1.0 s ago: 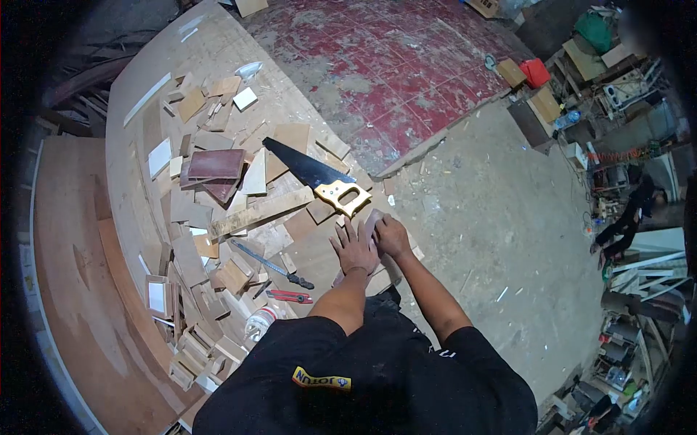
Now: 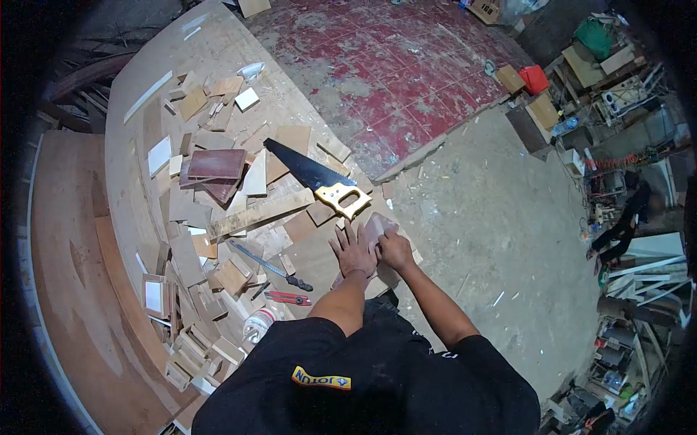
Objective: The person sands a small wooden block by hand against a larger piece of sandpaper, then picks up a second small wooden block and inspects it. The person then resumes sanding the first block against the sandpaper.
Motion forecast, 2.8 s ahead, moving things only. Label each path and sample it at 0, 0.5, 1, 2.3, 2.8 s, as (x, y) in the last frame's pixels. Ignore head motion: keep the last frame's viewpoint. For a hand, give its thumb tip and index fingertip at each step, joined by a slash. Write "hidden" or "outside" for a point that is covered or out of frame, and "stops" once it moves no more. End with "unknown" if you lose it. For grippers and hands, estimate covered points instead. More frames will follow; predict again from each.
small wooden block: (378, 249) (374, 234) (374, 231) (377, 247) (372, 228)
right hand: (378, 248)/(382, 242) (373, 229)/(374, 224) (373, 224)/(374, 218) (375, 246)/(381, 239) (371, 225)/(374, 220)

